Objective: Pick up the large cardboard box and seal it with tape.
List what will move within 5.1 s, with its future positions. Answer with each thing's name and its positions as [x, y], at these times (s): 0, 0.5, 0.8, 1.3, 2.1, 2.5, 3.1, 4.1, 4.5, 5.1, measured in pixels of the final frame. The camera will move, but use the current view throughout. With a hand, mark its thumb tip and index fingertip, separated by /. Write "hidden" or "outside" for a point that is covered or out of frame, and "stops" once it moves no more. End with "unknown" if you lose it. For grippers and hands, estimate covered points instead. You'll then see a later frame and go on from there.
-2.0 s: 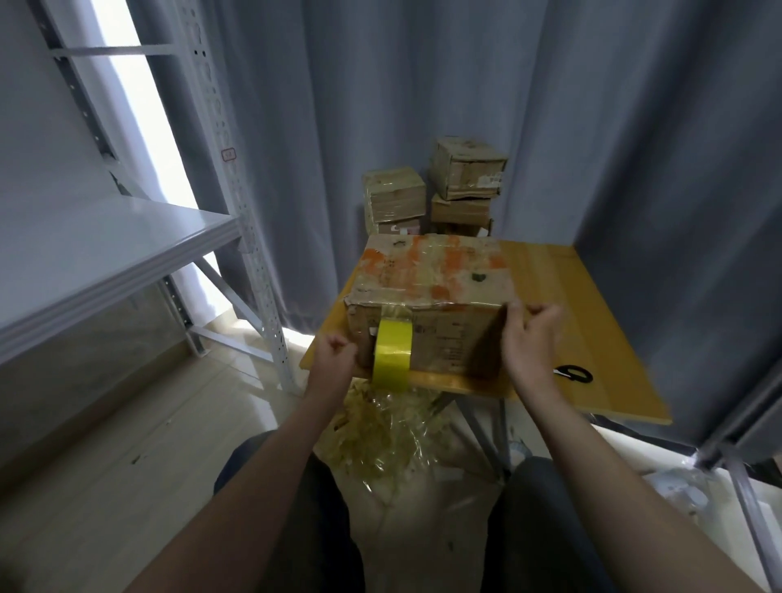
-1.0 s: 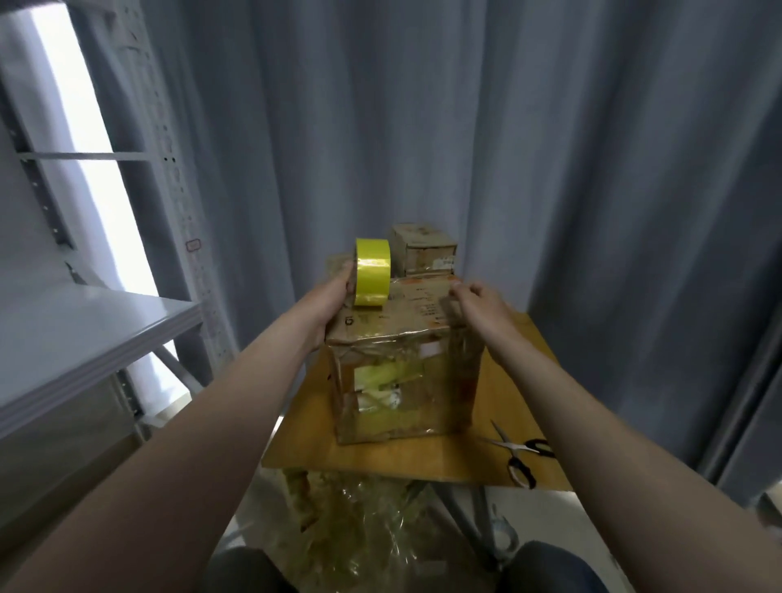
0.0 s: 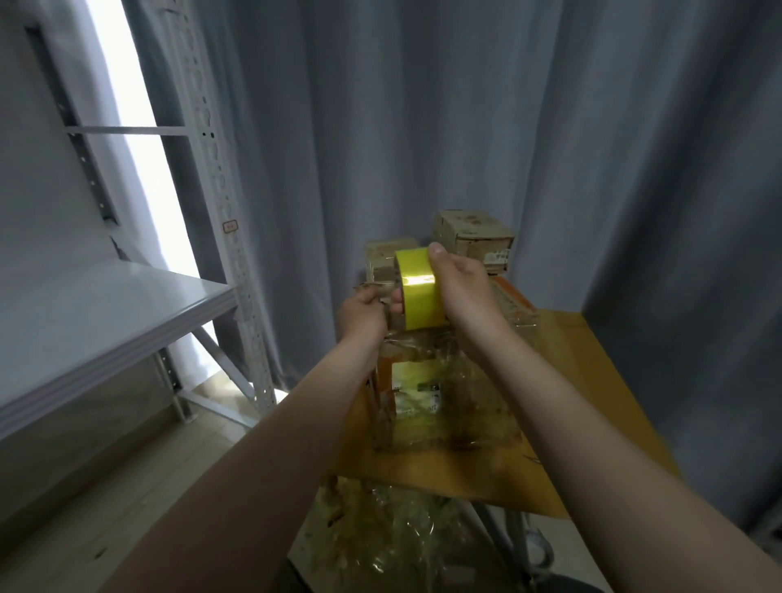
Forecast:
large cardboard box with orange marks: [446, 367] [453, 357] [451, 356] [449, 363] [452, 360] [451, 365] [453, 382] [436, 393] stops
yellow tape roll: [419, 289] [424, 371] [423, 384] [427, 387] [427, 387] [425, 379] [416, 306] [409, 313] [414, 349] [415, 355]
left hand: [376, 310]/[393, 300] [384, 307]/[393, 287] [378, 308]/[388, 288] [387, 301]/[396, 304] [382, 303]/[390, 308] [371, 355]/[367, 355] [406, 321]/[387, 339] [381, 327]/[380, 334] [383, 325]/[380, 340] [385, 351]/[391, 360]
right hand: [421, 240]/[412, 286] [414, 327]/[408, 354] [427, 359]/[444, 340] [368, 297]/[387, 290] [397, 292]/[392, 313] [547, 361]/[534, 364] [496, 326]/[482, 328] [404, 293]/[413, 320] [412, 344]/[402, 348] [408, 306]/[399, 331]

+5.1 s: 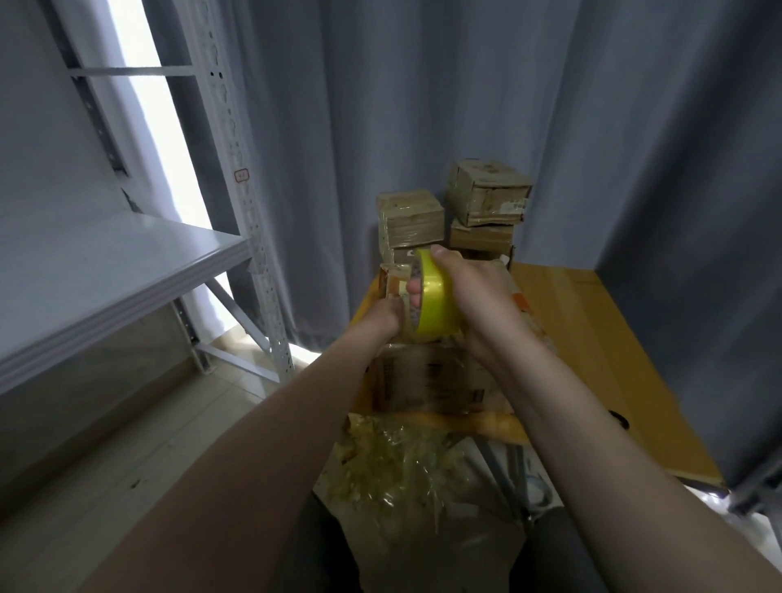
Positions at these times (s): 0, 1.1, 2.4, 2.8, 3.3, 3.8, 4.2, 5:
large cardboard box with orange marks: [452, 342] [461, 335] [459, 339] [457, 340] [462, 323] [446, 336] [449, 334] [455, 322]
yellow tape roll: [431, 295] [430, 410] [430, 410] [430, 410] [430, 319] [415, 225] [409, 220] [418, 354]
left hand: [398, 301]/[404, 312] [397, 293]/[405, 312] [394, 310]/[397, 320] [358, 335]/[372, 335] [404, 323]/[379, 303] [418, 254]/[402, 268] [386, 265]/[391, 279] [385, 260]/[391, 270]
right hand: [426, 244]/[417, 270] [406, 335]/[407, 318] [399, 295]/[414, 315] [549, 322]/[563, 324] [547, 280]/[575, 278] [467, 216]/[464, 222] [398, 215]/[394, 239] [404, 321]/[386, 351]

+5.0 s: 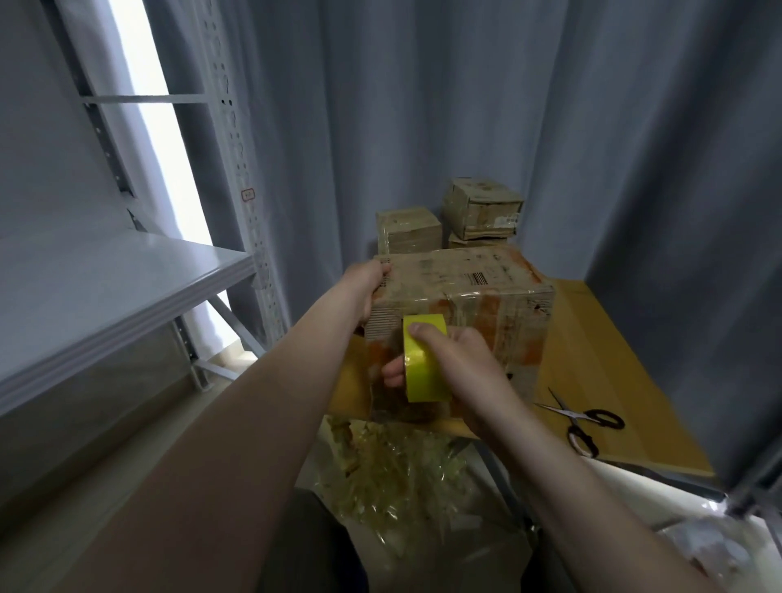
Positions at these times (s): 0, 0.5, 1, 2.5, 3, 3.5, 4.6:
large cardboard box with orange marks: [458, 328] [461, 331] [461, 330] [458, 358] [465, 356] stops
yellow tape roll: [425, 358] [429, 364] [429, 364] [423, 276] [416, 279] [429, 348] [433, 419]
left hand: [390, 271]/[396, 280] [389, 268]/[395, 285] [382, 266]/[385, 281] [413, 295]/[393, 309] [401, 294]/[383, 315] [403, 308]/[401, 315] [398, 302]/[396, 312]
right hand: [414, 324]/[398, 353] [385, 281]/[397, 271] [380, 253]/[388, 250] [458, 284]/[463, 272] [408, 254]/[405, 274] [418, 302]/[400, 332] [409, 394]/[437, 417]

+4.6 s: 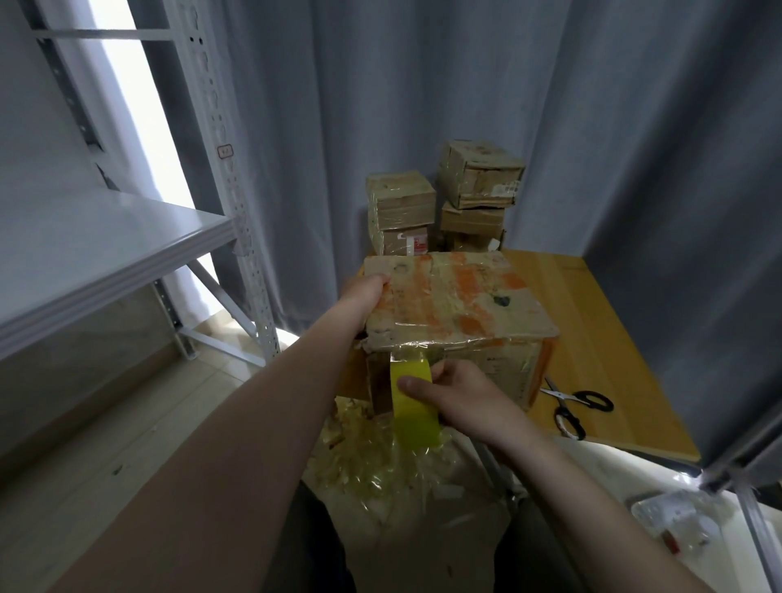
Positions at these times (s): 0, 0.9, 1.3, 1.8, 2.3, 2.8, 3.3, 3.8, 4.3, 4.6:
large cardboard box with orange marks: [455, 328] [458, 329] [457, 327] [469, 310] [473, 315] [474, 316] [474, 317] [476, 319] [475, 327] [475, 327]
yellow tape roll: [414, 402] [414, 374] [414, 374] [414, 374] [414, 374] [424, 402] [419, 401] [417, 425] [432, 438] [430, 442]
black-handled scissors: [569, 403] [569, 403] [569, 403] [569, 403] hidden hidden hidden hidden [582, 425] [580, 416]
left hand: [385, 274]/[382, 285] [377, 267]/[383, 276] [375, 265]/[381, 271] [386, 244]/[383, 257] [402, 293]/[387, 336] [425, 346]/[411, 364] [430, 361]/[421, 383] [444, 363]/[412, 388] [429, 375]/[429, 376] [424, 380]/[426, 376]
right hand: [389, 375]/[419, 398] [379, 268]/[399, 256] [380, 260]/[395, 258] [413, 293]/[422, 279] [409, 316]/[423, 278] [406, 317]/[422, 278] [406, 317]/[421, 280] [409, 309]/[421, 281] [568, 398]/[591, 412] [556, 418]/[585, 421]

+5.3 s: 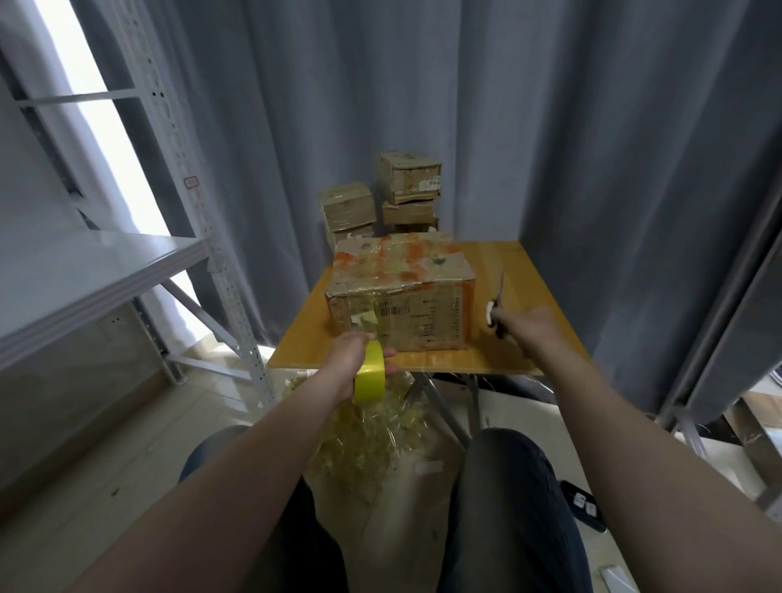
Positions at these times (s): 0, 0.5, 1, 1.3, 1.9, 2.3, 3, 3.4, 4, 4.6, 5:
yellow tape roll: [369, 372] [359, 374] [358, 376] [358, 376] [360, 411] [383, 392] [447, 309] [501, 274] [558, 253] [542, 281] [533, 297]
black-handled scissors: [496, 311] [435, 336] [405, 334] [404, 337] [400, 354] [428, 300] [517, 326] stops
left hand: [369, 336]/[374, 335] [369, 340]/[373, 340] [371, 342]/[374, 346] [366, 342]/[372, 344] [375, 377]/[375, 386] [402, 359]/[403, 362] [452, 269]/[464, 271] [503, 222]/[500, 192] [545, 229]/[545, 226] [500, 218]/[512, 217] [392, 289]/[392, 274]
right hand: [487, 311]/[501, 329] [424, 350]/[438, 343] [402, 346]/[411, 342] [401, 350]/[409, 340] [401, 375]/[407, 371] [419, 312]/[412, 304] [488, 260]/[481, 265] [509, 230]/[509, 230] [561, 248]/[597, 225] [514, 274]/[513, 275] [387, 256]/[381, 268]

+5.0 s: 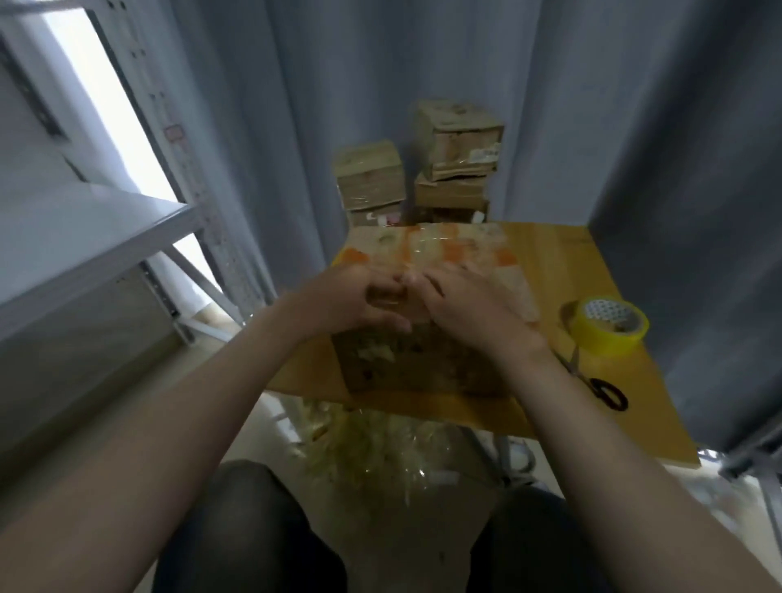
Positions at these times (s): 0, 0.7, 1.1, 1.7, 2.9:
large cardboard box with orange marks: [434, 308] [431, 310] [428, 310] [434, 306] [590, 209]
left hand: [415, 328]/[418, 295] [378, 373]/[364, 298] [353, 306]/[339, 278] [355, 307]/[362, 311] [533, 210]/[519, 207]
right hand: [412, 274]/[404, 283] [410, 286]/[415, 287] [508, 287]/[527, 271] [519, 316]/[517, 317] [682, 212]/[691, 207]

